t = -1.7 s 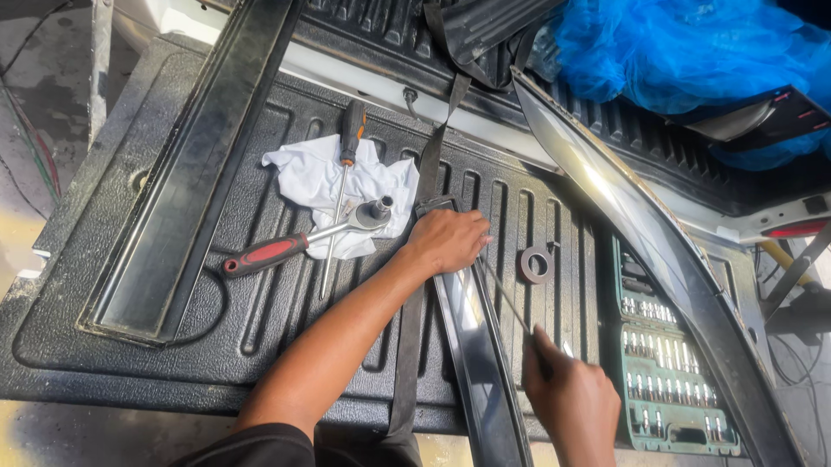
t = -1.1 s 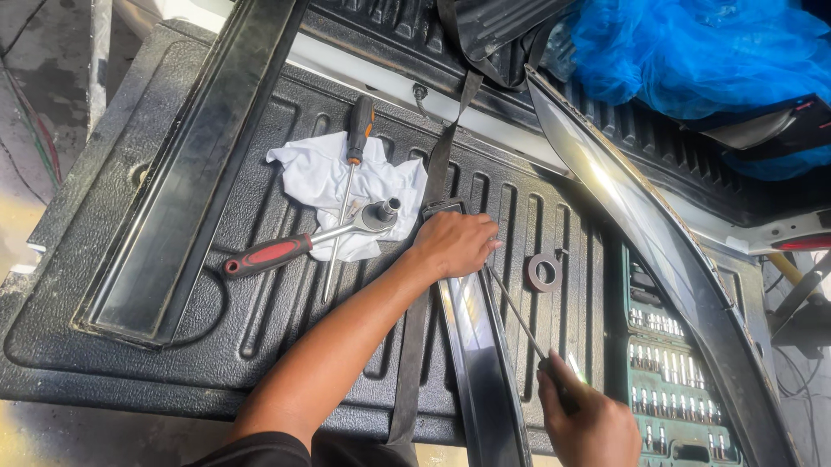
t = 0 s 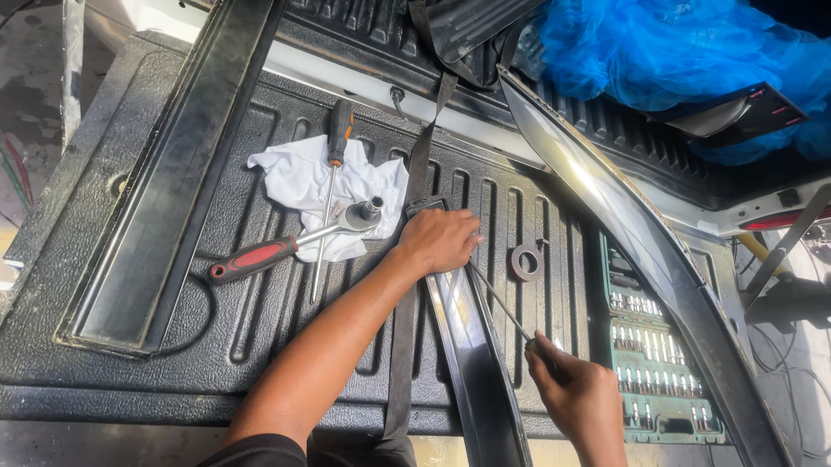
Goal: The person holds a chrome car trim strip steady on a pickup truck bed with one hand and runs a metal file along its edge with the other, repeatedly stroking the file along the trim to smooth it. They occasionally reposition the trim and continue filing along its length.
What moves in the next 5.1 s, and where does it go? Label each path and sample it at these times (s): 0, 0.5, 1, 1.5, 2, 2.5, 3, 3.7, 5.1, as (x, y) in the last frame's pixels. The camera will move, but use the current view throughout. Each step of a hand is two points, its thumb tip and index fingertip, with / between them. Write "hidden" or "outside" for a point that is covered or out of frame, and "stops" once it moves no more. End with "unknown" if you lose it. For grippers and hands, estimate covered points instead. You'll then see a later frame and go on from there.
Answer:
long metal file with dark handle: (522, 328) (522, 328) (523, 324) (513, 329) (501, 325) (502, 326) (507, 325) (508, 327) (513, 313)
right hand: (532, 354)/(543, 335) (534, 354)/(546, 335) (532, 351)/(543, 332) (517, 357)/(531, 340) (510, 356)/(521, 337) (510, 356)/(518, 339) (514, 349)/(522, 329) (520, 361)/(532, 343) (528, 341)/(533, 319)

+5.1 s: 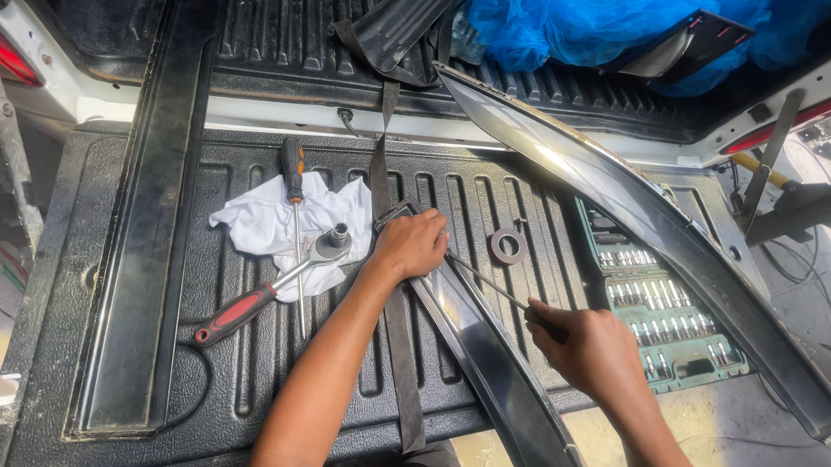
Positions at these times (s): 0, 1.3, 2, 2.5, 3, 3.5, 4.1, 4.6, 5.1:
long metal file with dark handle: (509, 297) (499, 308) (507, 330) (505, 344) (506, 344) (500, 315) (498, 313) (498, 313) (504, 307)
chrome-edged black trim strip: (480, 344) (486, 346) (476, 350) stops
left hand: (445, 235)/(439, 232) (442, 227)/(430, 228) (440, 238)/(424, 235) (439, 252)/(429, 240) stops
right hand: (528, 321)/(529, 299) (524, 344)/(541, 310) (507, 370)/(536, 334) (505, 376)/(522, 349) (509, 379)/(520, 356) (514, 350)/(516, 323) (514, 353)/(516, 328) (515, 347)/(517, 326) (519, 341)/(521, 323)

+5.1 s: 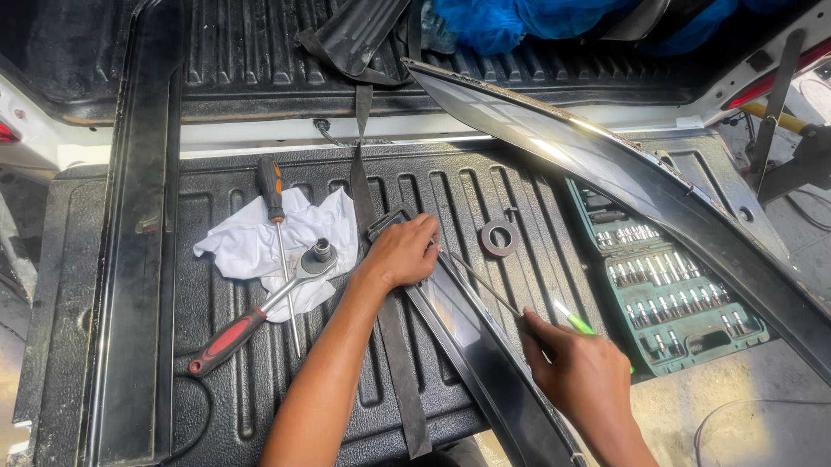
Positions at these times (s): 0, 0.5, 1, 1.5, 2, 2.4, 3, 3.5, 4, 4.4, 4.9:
long metal file with dark handle: (503, 300) (499, 302) (499, 299) (503, 293) (504, 285) (504, 294) (495, 298) (498, 295) (503, 293) (502, 286) (516, 274)
chrome-edged black trim strip: (478, 350) (476, 348) (477, 346) (481, 347) (484, 343) (483, 338) stops
right hand: (520, 333)/(522, 314) (520, 336)/(519, 315) (517, 328)/(516, 309) (525, 321)/(524, 301) (530, 315)/(530, 296) (520, 322)/(518, 298) (508, 325)/(507, 301) (516, 321)/(512, 299) (521, 321)/(518, 297) (518, 308)/(516, 295) (534, 307)/(539, 282)

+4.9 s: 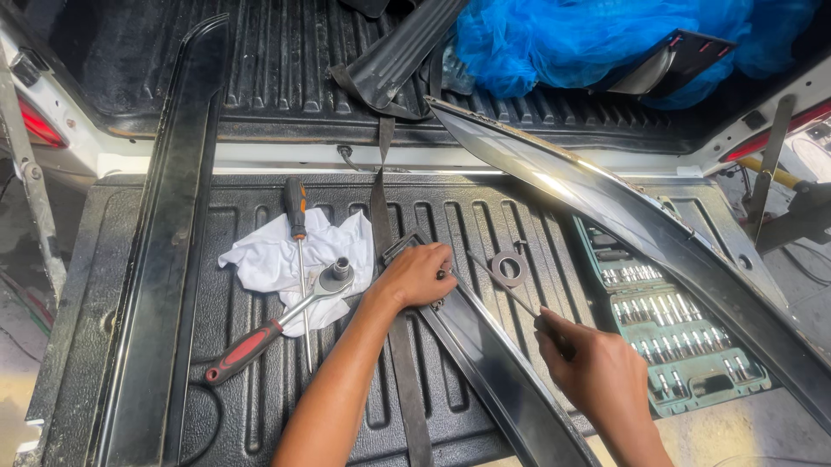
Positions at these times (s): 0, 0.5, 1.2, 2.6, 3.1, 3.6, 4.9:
long metal file with dark handle: (523, 305) (497, 310) (497, 311) (506, 318) (507, 314) (508, 312) (536, 320)
left hand: (450, 275)/(441, 266) (437, 256)/(434, 249) (449, 279)/(443, 256) (450, 258)/(439, 258) (449, 258)/(439, 258) (450, 257)/(440, 256) (458, 258)/(450, 257)
right hand: (540, 338)/(546, 314) (500, 348)/(518, 335) (496, 348)/(514, 336) (527, 354)/(526, 329) (527, 346)/(527, 331) (528, 342)/(527, 326) (559, 348)/(561, 325)

